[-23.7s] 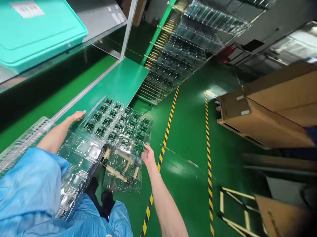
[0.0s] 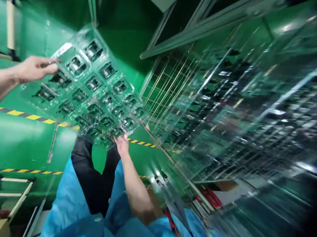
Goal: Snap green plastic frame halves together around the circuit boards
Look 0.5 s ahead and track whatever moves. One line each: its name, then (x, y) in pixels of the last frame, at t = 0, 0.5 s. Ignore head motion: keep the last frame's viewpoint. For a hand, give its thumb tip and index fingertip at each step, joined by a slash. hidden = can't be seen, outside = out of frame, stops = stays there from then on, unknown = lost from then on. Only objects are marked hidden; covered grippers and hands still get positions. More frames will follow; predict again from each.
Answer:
clear plastic tray of green frames: (87, 92) (152, 86)
right hand: (122, 132)/(121, 131) (136, 131)/(134, 131)

